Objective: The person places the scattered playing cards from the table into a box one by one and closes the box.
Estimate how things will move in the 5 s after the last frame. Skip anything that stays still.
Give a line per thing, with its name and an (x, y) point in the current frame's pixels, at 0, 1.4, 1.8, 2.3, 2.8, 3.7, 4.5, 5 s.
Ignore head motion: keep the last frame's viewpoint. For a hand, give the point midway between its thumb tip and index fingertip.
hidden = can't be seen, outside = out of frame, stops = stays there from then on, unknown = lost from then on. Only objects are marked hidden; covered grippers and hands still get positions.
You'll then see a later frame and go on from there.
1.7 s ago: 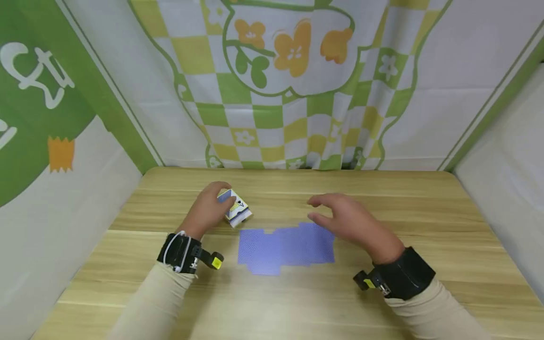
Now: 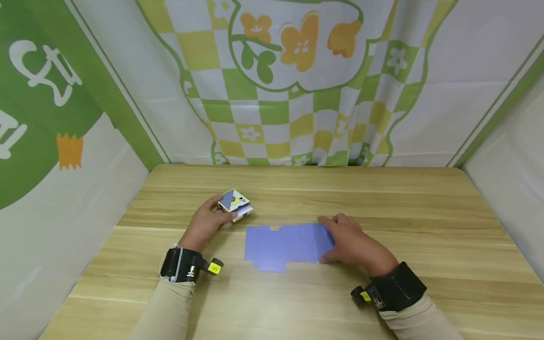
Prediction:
playing card box: (235, 204) (252, 201) (257, 194) (257, 192) (256, 192) (268, 198) (267, 197) (263, 196)
blue-backed playing card: (323, 242) (327, 233) (302, 212) (283, 219) (280, 218) (280, 213) hidden hidden
left hand: (224, 203) (241, 205) (247, 198) (250, 202) (250, 202) (261, 208) (261, 207) (256, 205)
right hand: (312, 236) (320, 226) (301, 216) (286, 220) (284, 219) (288, 211) (299, 207) (316, 222)

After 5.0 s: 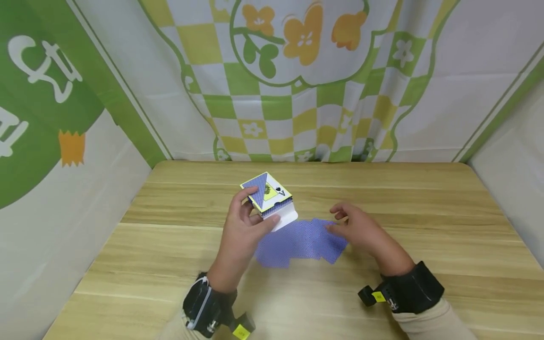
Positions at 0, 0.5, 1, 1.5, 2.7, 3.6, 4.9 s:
blue-backed playing card: (331, 244) (333, 242) (326, 239) (320, 246) (301, 266) (293, 228) (286, 214)
right hand: (319, 218) (324, 232) (317, 236) (311, 242) (297, 259) (291, 222) (286, 199)

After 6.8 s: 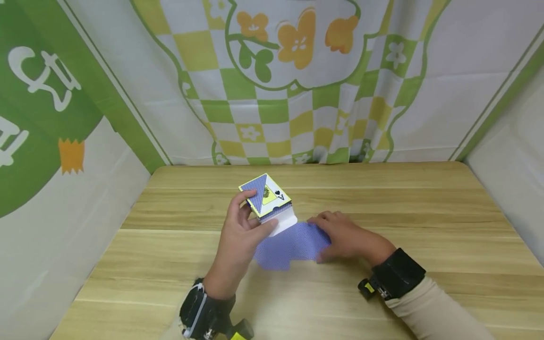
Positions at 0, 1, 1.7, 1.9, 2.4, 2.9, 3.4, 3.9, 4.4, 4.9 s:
blue-backed playing card: (318, 241) (316, 244) (329, 221) (330, 209) (326, 216) (307, 227) (299, 227) (289, 227) (285, 225) (282, 222)
right hand: (304, 238) (300, 236) (313, 213) (317, 204) (317, 202) (300, 214) (292, 211) (286, 213) (278, 218) (276, 215)

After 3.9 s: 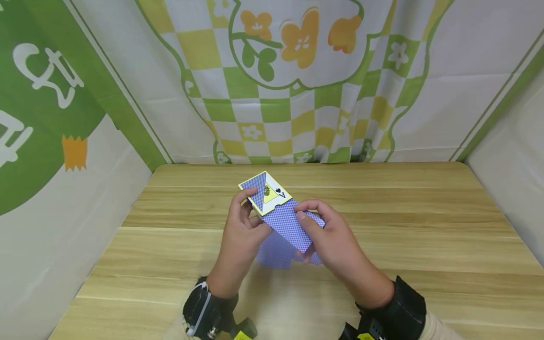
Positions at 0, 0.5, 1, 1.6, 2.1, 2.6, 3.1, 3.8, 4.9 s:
blue-backed playing card: (293, 225) (289, 222) (287, 219) (282, 215) hidden hidden hidden hidden hidden
blue-backed playing card: (328, 248) (328, 248) (328, 248) (328, 248) (328, 248) (330, 244) (330, 243) (322, 251) (315, 260)
right hand: (288, 212) (281, 216) (279, 213) (288, 197) (304, 209) (318, 231) (319, 239) (315, 247) (307, 251)

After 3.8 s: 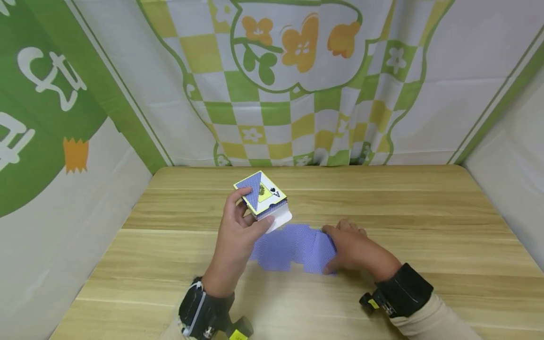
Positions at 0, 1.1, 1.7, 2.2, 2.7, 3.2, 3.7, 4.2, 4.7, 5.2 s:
playing card box: (260, 194) (263, 195) (261, 196) (265, 199) (267, 201) (270, 201) (273, 202) (283, 206) (274, 203) (265, 203)
blue-backed playing card: (322, 252) (315, 260) (308, 251) (300, 244) (298, 236) (292, 232) (289, 224) (293, 224) hidden hidden
left hand: (253, 203) (256, 204) (254, 205) (258, 207) (261, 210) (263, 212) (266, 213) (275, 215) (267, 212) (258, 212)
right hand: (315, 248) (307, 253) (304, 240) (296, 236) (295, 229) (290, 227) (293, 220) (296, 217) (307, 214) (315, 225)

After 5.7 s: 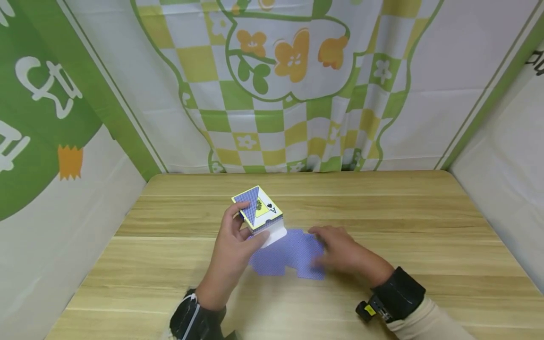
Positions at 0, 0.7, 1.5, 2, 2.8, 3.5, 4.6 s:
playing card box: (258, 208) (256, 209) (259, 209) (261, 211) (263, 203) (265, 204) (276, 211)
blue-backed playing card: (311, 258) (307, 262) (307, 294) (304, 323) (299, 243) (295, 236) (288, 229)
left hand: (250, 218) (249, 218) (252, 219) (253, 219) (256, 212) (258, 215) (268, 220)
right hand: (302, 246) (296, 257) (294, 282) (289, 311) (295, 234) (293, 233) (294, 227)

